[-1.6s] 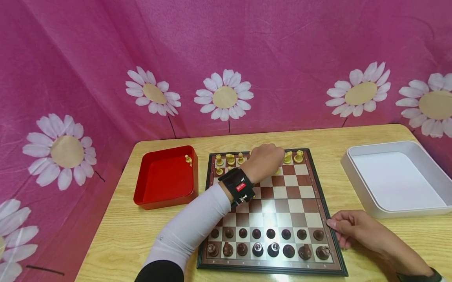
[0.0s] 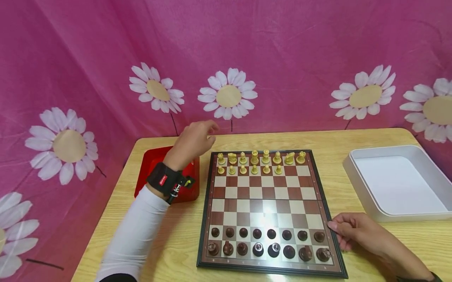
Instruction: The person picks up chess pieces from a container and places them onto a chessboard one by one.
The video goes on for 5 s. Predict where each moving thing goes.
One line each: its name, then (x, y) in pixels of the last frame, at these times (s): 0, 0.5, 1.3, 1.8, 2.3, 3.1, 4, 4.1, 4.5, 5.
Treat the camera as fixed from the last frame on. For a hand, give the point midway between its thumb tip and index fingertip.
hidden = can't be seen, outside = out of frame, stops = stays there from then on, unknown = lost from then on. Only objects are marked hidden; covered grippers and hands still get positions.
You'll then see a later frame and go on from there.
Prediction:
white chess pawn: (190, 157) (190, 157) (190, 158) (190, 158) (185, 158) (187, 148) (239, 146) (245, 146) (268, 151) (290, 159)
left hand: (220, 134) (193, 147) (194, 154) (193, 154) (189, 154) (192, 143) (243, 142) (248, 142) (265, 148) (282, 151)

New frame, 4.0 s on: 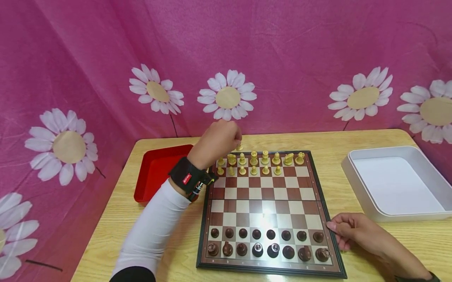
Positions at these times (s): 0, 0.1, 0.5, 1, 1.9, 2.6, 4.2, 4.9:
white chess pawn: (239, 146) (244, 147) (267, 151) (288, 159) (289, 170) stops
left hand: (243, 143) (247, 143) (264, 148) (282, 151) (288, 161) (292, 164) (289, 165) (246, 149)

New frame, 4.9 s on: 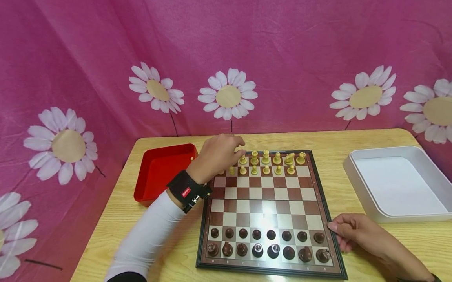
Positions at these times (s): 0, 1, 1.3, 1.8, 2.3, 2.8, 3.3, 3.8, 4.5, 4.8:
white chess pawn: (192, 160) (192, 160) (192, 160) (192, 160) (192, 162) (192, 163) (190, 161) (186, 151) (208, 144) (223, 144)
left hand: (247, 148) (198, 144) (193, 149) (196, 159) (196, 160) (195, 159) (194, 155) (191, 148) (209, 141) (225, 140)

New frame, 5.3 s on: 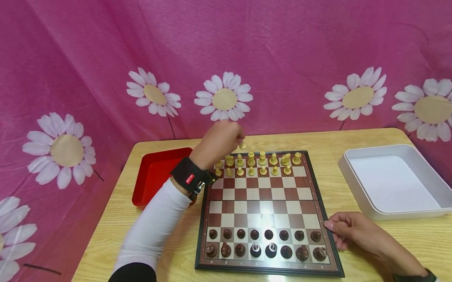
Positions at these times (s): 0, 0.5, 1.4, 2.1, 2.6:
white chess pawn: (242, 145) (269, 150) (302, 165) hidden hidden
left hand: (243, 142) (264, 146) (298, 157) (299, 162) (300, 161)

